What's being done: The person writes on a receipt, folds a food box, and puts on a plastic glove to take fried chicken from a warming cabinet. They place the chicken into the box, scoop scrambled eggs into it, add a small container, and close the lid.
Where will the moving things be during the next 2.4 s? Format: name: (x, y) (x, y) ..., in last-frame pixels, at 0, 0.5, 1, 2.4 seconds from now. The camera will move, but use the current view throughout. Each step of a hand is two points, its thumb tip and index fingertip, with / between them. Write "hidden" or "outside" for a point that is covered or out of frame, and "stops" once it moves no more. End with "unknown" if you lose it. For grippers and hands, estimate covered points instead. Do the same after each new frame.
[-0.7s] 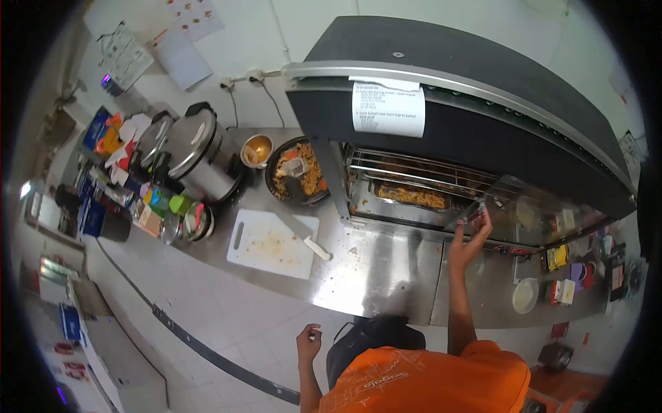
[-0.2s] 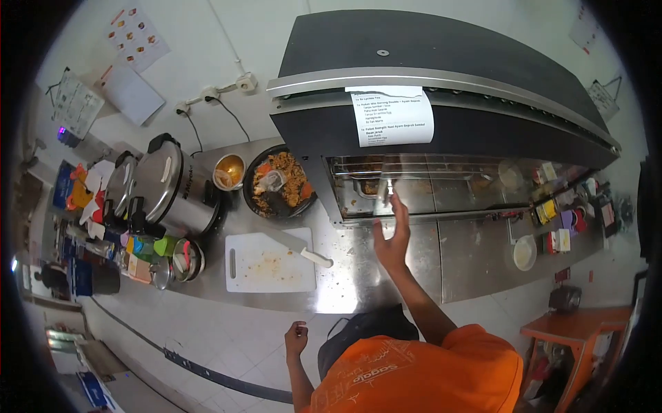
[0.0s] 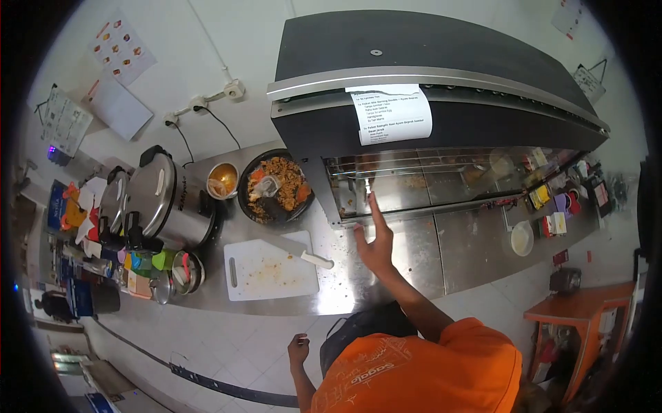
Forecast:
left hand: (306, 337)/(305, 333) (298, 318)/(305, 313) (324, 259)/(334, 267) (360, 349)/(348, 317)
right hand: (359, 223)/(374, 192) (340, 225)/(345, 194) (338, 241)/(332, 229) (292, 272)/(272, 294)

